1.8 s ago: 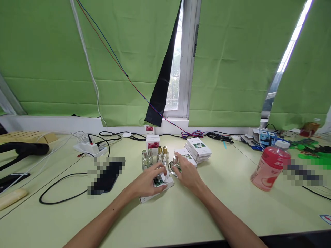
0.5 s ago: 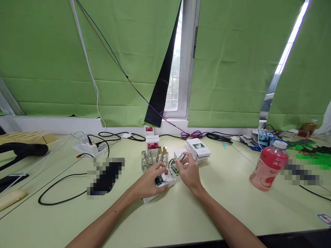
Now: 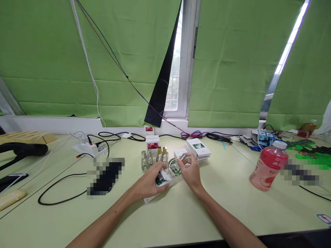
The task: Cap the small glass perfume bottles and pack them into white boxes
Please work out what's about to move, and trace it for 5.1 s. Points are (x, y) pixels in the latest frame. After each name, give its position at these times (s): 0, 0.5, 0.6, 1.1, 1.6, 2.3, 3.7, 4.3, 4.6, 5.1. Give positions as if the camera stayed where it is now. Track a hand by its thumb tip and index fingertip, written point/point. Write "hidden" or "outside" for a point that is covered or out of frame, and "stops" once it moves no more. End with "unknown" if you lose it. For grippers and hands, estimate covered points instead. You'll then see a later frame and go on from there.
white box with green floral picture: (161, 183) (161, 181) (161, 181) (161, 181) (161, 181) (162, 180) (165, 176) (166, 173) stops
left hand: (166, 184)/(168, 172) (168, 182)/(167, 171) (167, 181)/(167, 171) (168, 181)/(168, 171) (168, 182)/(168, 172) (169, 181)/(168, 171) (170, 184)/(172, 168) (168, 184)/(171, 163) (169, 183)/(171, 164) (170, 180)/(170, 166)
right hand: (179, 158)/(183, 155) (177, 160)/(182, 157) (176, 160)/(182, 157) (175, 161)/(181, 159) (173, 162)/(179, 160) (170, 166)/(177, 163) (173, 162)/(180, 161) (177, 159)/(183, 157) stops

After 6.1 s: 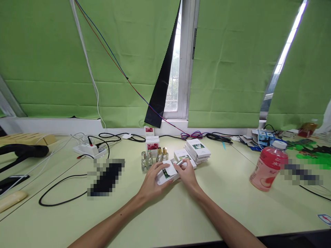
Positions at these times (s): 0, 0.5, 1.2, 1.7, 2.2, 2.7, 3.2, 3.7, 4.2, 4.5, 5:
right hand: (174, 163)/(180, 162) (174, 164)/(180, 162) (173, 164)/(179, 162) (180, 157)/(179, 164) (178, 158)/(178, 165) (175, 160)/(176, 168) (173, 162)/(174, 169) (172, 164)/(173, 170) (173, 161)/(173, 171) (175, 158)/(172, 170) (172, 160)/(168, 163)

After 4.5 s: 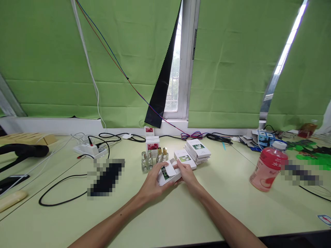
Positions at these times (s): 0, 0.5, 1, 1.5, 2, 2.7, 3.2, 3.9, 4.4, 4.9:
left hand: (172, 181)/(169, 165) (170, 177)/(165, 163) (168, 176)/(160, 161) (168, 178)/(160, 161) (169, 177)/(162, 161) (156, 164)/(158, 160) (156, 162)/(159, 160) (157, 163)/(161, 162) (157, 163)/(162, 164) (157, 164)/(163, 165)
right hand: (175, 158)/(172, 170) (172, 160)/(168, 163) (165, 177)/(171, 155) (166, 176)/(172, 155) (171, 169)/(176, 154) (175, 170)/(179, 155) (179, 169)/(178, 159) (178, 169)/(175, 161) (179, 169)/(174, 161) (180, 163)/(174, 161)

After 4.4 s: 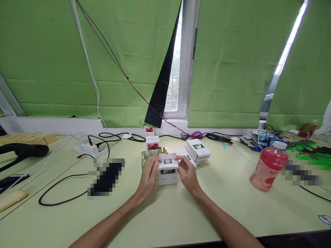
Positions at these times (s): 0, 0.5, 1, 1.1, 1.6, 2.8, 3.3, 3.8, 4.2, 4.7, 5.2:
left hand: (157, 163)/(162, 164) (157, 163)/(163, 164) (158, 163)/(161, 164) (159, 163)/(161, 164) (160, 163)/(159, 158) (159, 164)/(166, 163) (158, 164)/(162, 163) (160, 164)/(160, 161) (160, 164)/(163, 163) (160, 164)/(163, 165) (159, 164)/(163, 166)
right hand: (179, 168)/(175, 161) (180, 163)/(174, 161) stops

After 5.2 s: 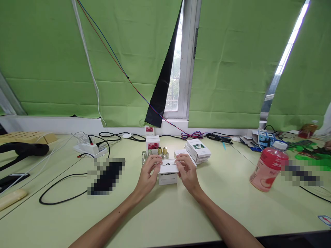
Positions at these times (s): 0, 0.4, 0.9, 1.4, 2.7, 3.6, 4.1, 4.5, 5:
left hand: (159, 163)/(163, 166) (159, 164)/(163, 166) (162, 169)/(168, 167) (167, 172)/(169, 167) (166, 172)/(168, 166) (165, 170)/(164, 166) (163, 169)/(164, 166) (164, 169)/(166, 166) (163, 167)/(164, 162)
right hand: (177, 162)/(175, 164) (177, 161)/(175, 164) (177, 162)/(174, 164) (177, 162)/(174, 164) (177, 163)/(173, 165) (177, 162)/(174, 162) (179, 161)/(179, 158) (178, 161)/(172, 158) (180, 160)/(170, 161)

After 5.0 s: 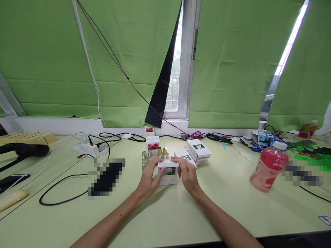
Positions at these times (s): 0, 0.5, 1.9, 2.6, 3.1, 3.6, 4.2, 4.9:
left hand: (163, 167)/(164, 162) (161, 163)/(159, 157) (162, 163)/(163, 159) stops

